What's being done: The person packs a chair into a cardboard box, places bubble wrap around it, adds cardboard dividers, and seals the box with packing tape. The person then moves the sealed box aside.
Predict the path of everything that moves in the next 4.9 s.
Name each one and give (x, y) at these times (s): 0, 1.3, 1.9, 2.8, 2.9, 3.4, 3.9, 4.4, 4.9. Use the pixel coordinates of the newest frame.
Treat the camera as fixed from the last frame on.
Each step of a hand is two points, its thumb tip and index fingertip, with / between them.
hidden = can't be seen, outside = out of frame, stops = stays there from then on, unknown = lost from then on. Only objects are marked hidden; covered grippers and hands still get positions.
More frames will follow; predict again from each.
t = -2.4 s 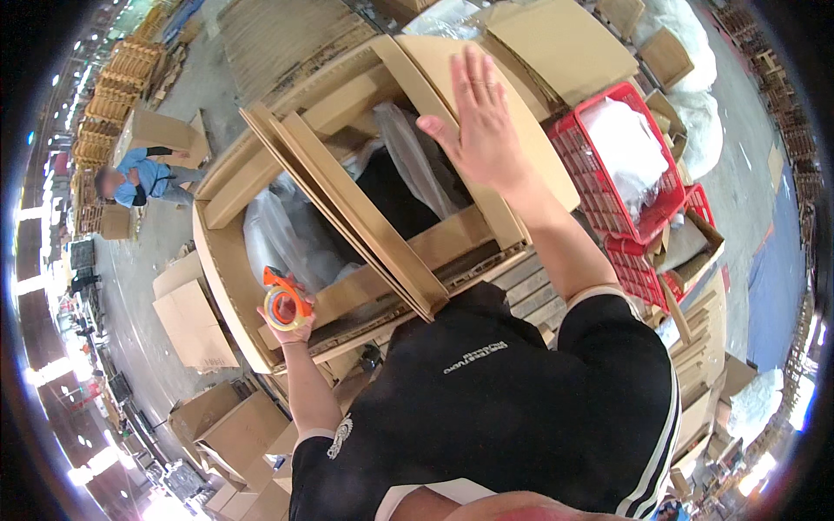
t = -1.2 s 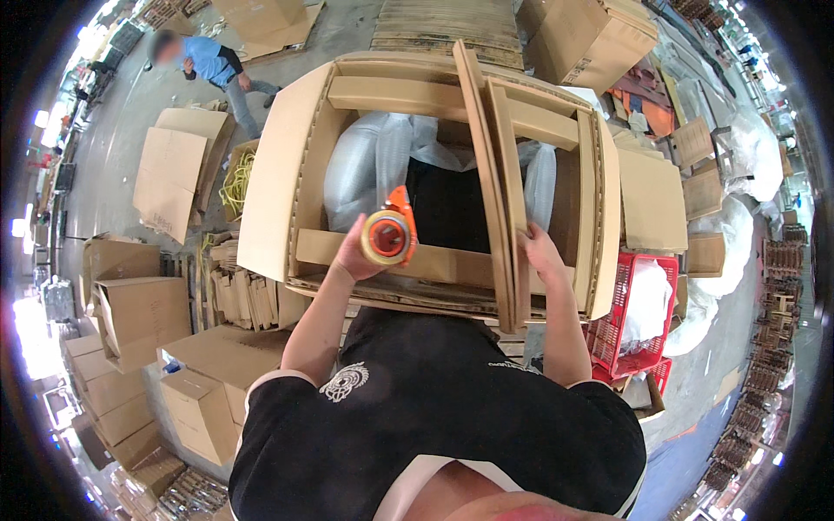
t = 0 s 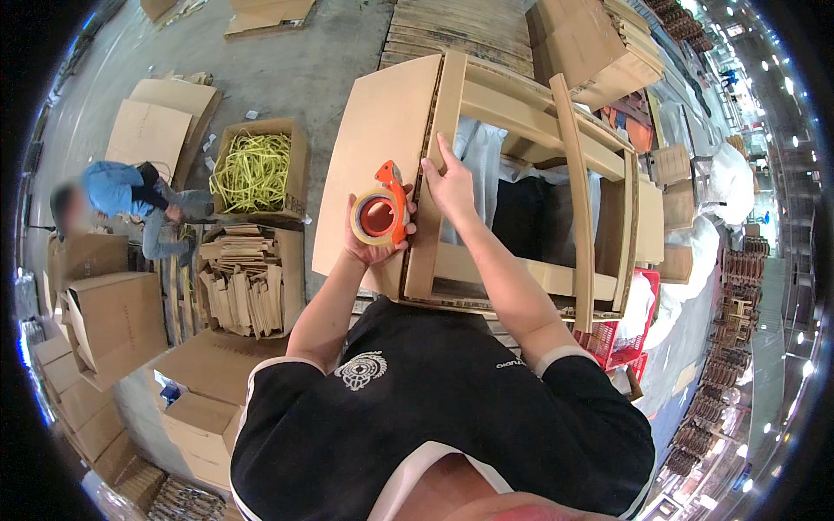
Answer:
orange tape dispenser: (380, 212) (378, 193) (388, 192) (350, 251) (352, 247) (379, 209) (387, 208) (389, 215) (382, 207)
short cardboard edge strip: (435, 176) (443, 159) stops
long cardboard edge strip: (580, 195) (577, 165) (549, 126) (511, 251) (515, 248) (525, 263) (546, 268) (532, 277) (520, 271)
long cardboard edge strip: (576, 195) (573, 165) (539, 129) (525, 138) stops
left hand: (347, 191)/(412, 189) (341, 186)/(389, 169) (357, 182)/(396, 172) (323, 281)/(341, 240) (326, 277)/(340, 236) (347, 228)/(366, 190) (364, 207)/(373, 189) (363, 203)/(381, 197) (346, 198)/(382, 189)
right hand: (426, 164)/(447, 138) (559, 192)/(590, 178) (550, 152)/(559, 120) (556, 249)/(545, 241) (557, 253)/(544, 239) (554, 269)/(541, 250) (553, 279)/(541, 257) (554, 268)/(551, 257) (628, 257)/(643, 259)

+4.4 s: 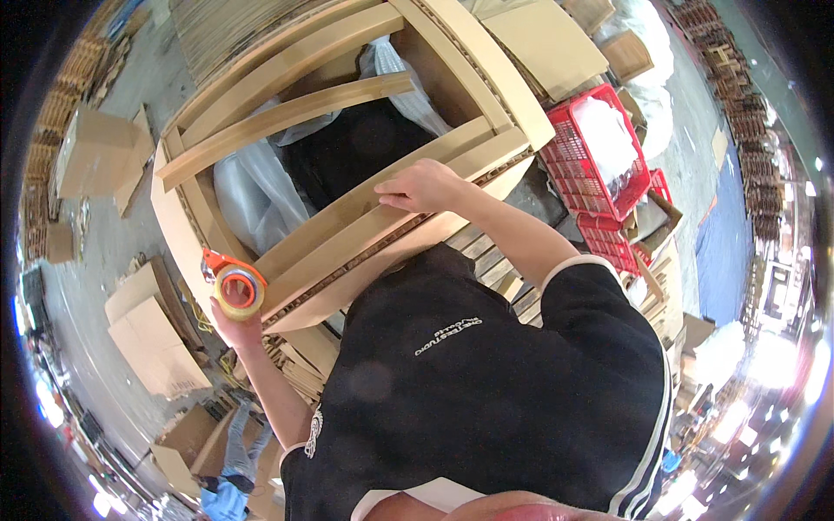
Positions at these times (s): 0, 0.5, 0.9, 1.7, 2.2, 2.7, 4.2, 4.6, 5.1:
orange tape dispenser: (236, 285) (224, 288) (223, 229) (213, 248) (209, 244) (214, 254) (205, 244) (278, 177) (560, 183)
long cardboard edge strip: (280, 117) (280, 117) (267, 118) (304, 60) (273, 77) (275, 61) stops
left hand: (208, 301)/(222, 279) (201, 306)/(215, 276) (196, 248)/(212, 217) (185, 263)/(208, 231) (179, 257)/(207, 222) (186, 265)/(208, 235) (175, 251)/(205, 222) (240, 172)/(276, 156) (537, 117)/(524, 111)
right hand: (388, 203)/(382, 192) (498, 100)/(524, 85) (337, 135)/(337, 104) (266, 82)/(277, 72) (243, 94)/(230, 78) (220, 63)/(220, 49) outside (350, 164)/(353, 142) (563, 187)/(562, 170)

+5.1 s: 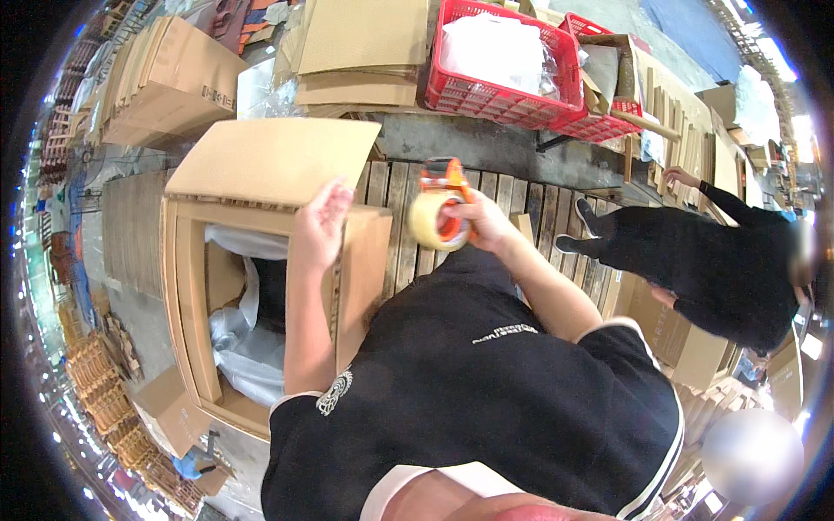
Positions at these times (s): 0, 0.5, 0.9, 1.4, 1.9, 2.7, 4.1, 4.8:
orange tape dispenser: (440, 208) (522, 169) (481, 144) (377, 56) (382, 35) (385, 35) (419, 63) (416, 67)
large cardboard chair box: (267, 280) (273, 255) (264, 269) (273, 252) stops
flat cardboard sheet: (365, 29) (365, 29) (365, 29) (365, 29) (365, 29) (365, 29) (372, 37) (365, 10)
clear plastic bag: (276, 89) (276, 89) (276, 89) (276, 89) (273, 91) (290, 104) (300, 87) (300, 87)
small white packet: hidden hidden hidden hidden hidden (303, 107) (326, 76) (334, 52)
left hand: (347, 196)/(342, 185) (335, 170)/(320, 160) (347, 225)/(341, 227) (320, 165)/(317, 169) (269, 120)/(278, 119) (308, 107)/(302, 106) (331, 73)/(319, 74) (343, 47)/(341, 48)
right hand: (445, 213)/(432, 188) (523, 171)/(523, 164) (485, 144)/(482, 136) (377, 52)/(379, 50) (381, 34)/(382, 38) (384, 34)/(385, 39) (419, 60)/(428, 61) (419, 61)/(418, 65)

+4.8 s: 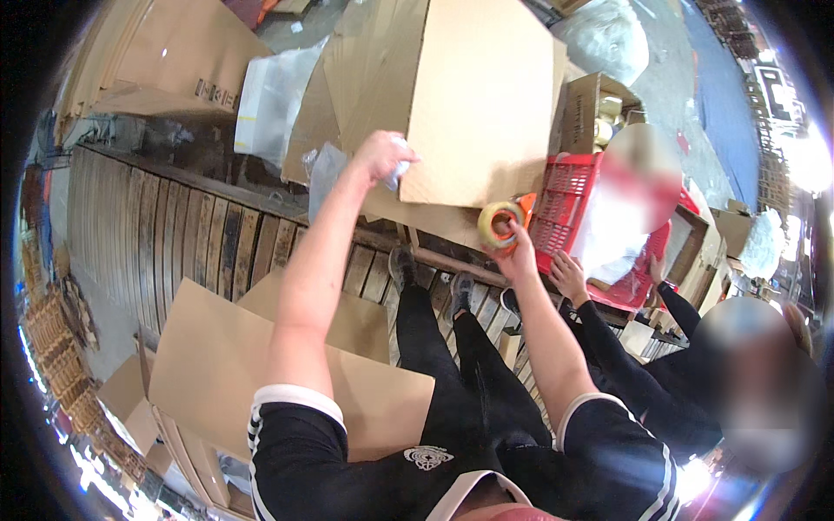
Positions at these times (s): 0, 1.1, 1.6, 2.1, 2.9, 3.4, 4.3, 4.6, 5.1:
orange tape dispenser: (504, 223) outside (398, 520) outside outside outside (252, 433) (260, 453) (276, 470)
flat cardboard sheet: (480, 104) (212, 496) (259, 476) (175, 474) (168, 433) (285, 316) (240, 405) (239, 413) (245, 369)
small white packet: (399, 163) (398, 460) hidden hidden hidden (279, 473) hidden hidden hidden
left hand: (417, 160)/(410, 158) (412, 457)/(409, 448) (343, 456)/(334, 444) (267, 453)/(255, 442) (276, 448)/(262, 432) (278, 473)/(256, 468) (271, 499)/(248, 495) (256, 489)/(231, 484) (256, 485)/(233, 481)
right hand: (514, 222)/(506, 215) outside outside/(393, 518) outside/(327, 516) outside outside (264, 445)/(262, 425) (275, 460)/(269, 453) (275, 479)/(276, 462)

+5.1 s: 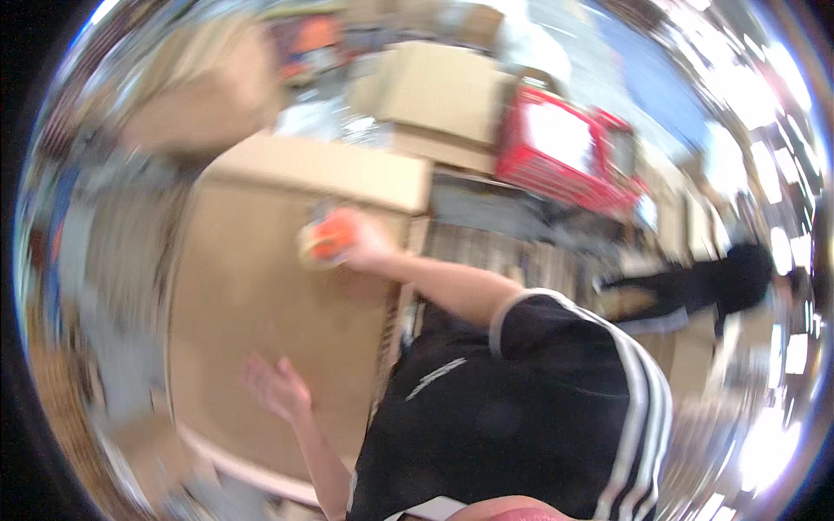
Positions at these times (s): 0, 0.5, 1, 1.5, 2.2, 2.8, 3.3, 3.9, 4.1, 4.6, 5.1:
orange tape dispenser: (328, 237) (448, 205) (497, 263) (470, 213) (394, 166) (260, 266) (265, 277) (261, 278) (259, 279) (262, 275) (276, 257)
large cardboard chair box: (287, 319) (287, 319) (287, 319) (287, 319) (277, 230) (244, 304) (259, 301) (259, 308) (260, 314) (255, 344) (258, 327)
left hand: (282, 360)/(252, 357) (301, 237)/(271, 225) (287, 235)/(261, 223) (290, 235)/(267, 229) (326, 256)/(299, 242) (290, 289)/(278, 281) (258, 416)/(235, 404) (253, 430)/(230, 426) (256, 437)/(234, 433) (267, 479)/(253, 477) (281, 355)/(253, 336)
right hand: (324, 253)/(330, 230) (449, 210)/(448, 209) (498, 262)/(500, 269) (470, 210)/(475, 209) (390, 165)/(386, 157) (268, 274)/(260, 247) (279, 283)/(274, 255) (274, 283)/(271, 260) (272, 281)/(269, 257) (273, 280)/(268, 256) (284, 269)/(287, 247)

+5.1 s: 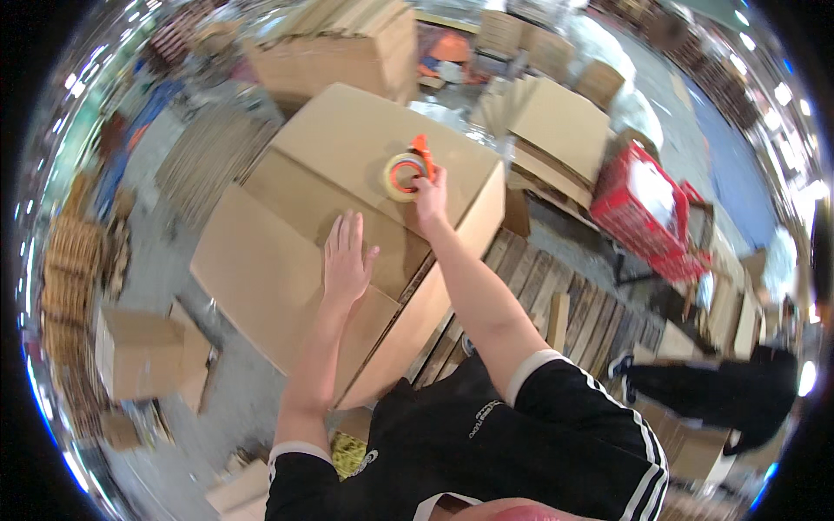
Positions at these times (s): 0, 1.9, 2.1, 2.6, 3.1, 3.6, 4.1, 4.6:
orange tape dispenser: (409, 171) (337, 243) (305, 243) (312, 243) (336, 257) (341, 263) (339, 289) (325, 261)
large cardboard chair box: (345, 241) (328, 223) (330, 225) (317, 206) (325, 224) (333, 233) stops
left hand: (377, 252)/(360, 222) (291, 178)/(299, 165) (212, 193)/(206, 190) (201, 224)/(194, 211) (258, 241)/(268, 202) (279, 265)/(296, 226) (276, 273)/(302, 241) (330, 196)/(362, 177)
right hand: (412, 183)/(421, 167) (329, 254)/(351, 237) (310, 250)/(328, 230) (306, 257)/(321, 230) (327, 268)/(341, 246) (331, 272)/(349, 257) (332, 285)/(343, 298) (316, 265)/(329, 282)

